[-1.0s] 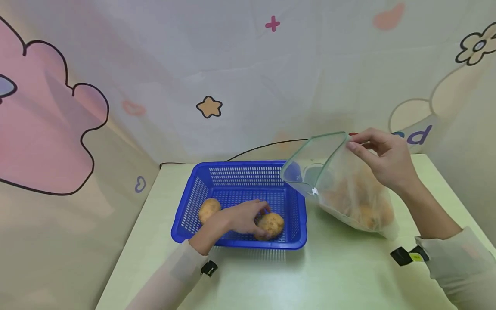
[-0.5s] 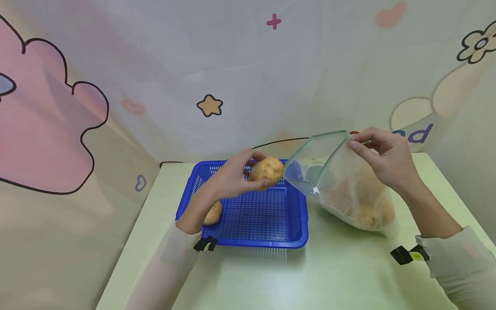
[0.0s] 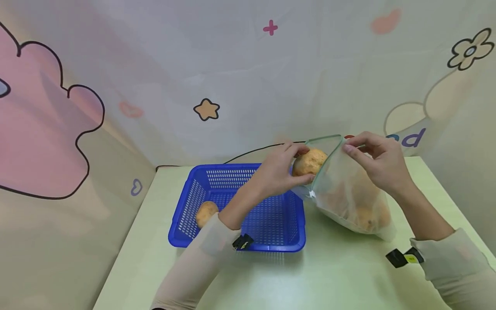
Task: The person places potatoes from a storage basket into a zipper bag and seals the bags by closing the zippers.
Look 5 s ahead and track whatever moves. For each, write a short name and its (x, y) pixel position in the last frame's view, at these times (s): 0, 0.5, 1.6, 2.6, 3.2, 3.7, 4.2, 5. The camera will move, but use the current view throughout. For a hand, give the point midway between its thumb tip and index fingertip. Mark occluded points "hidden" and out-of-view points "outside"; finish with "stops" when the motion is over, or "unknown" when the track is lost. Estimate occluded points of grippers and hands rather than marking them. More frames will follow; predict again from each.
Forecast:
yellow potato: (207, 214) (207, 214) (212, 211) (302, 166) (301, 182) (332, 158) hidden hidden
clear zipper bag of potatoes: (349, 189) (345, 189) (341, 188) (345, 189) (343, 190) (344, 175) (351, 191) (362, 188)
left hand: (309, 163) (265, 168) (224, 204) (307, 164) (286, 178) (312, 136) (315, 144) (335, 185)
right hand: (342, 149) (341, 149) (339, 150) (338, 149) (336, 150) (397, 144) (402, 150) (374, 132)

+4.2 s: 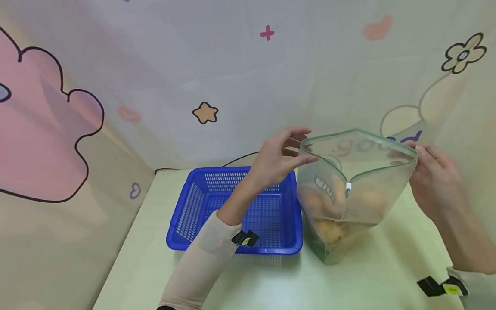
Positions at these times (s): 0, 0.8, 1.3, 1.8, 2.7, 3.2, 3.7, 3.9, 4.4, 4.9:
clear zipper bag of potatoes: (347, 193) (357, 190) (360, 176) (358, 178) (354, 186) (357, 196) (354, 188) (352, 187) (366, 195) hidden
left hand: (312, 146) (330, 187) (306, 134) (305, 142) (304, 148) (302, 149) (315, 171) (326, 186) (338, 179) unknown
right hand: (397, 152) (369, 134) (431, 131) (402, 130) (385, 152) (423, 153) (403, 166) (378, 184) (381, 180) unknown

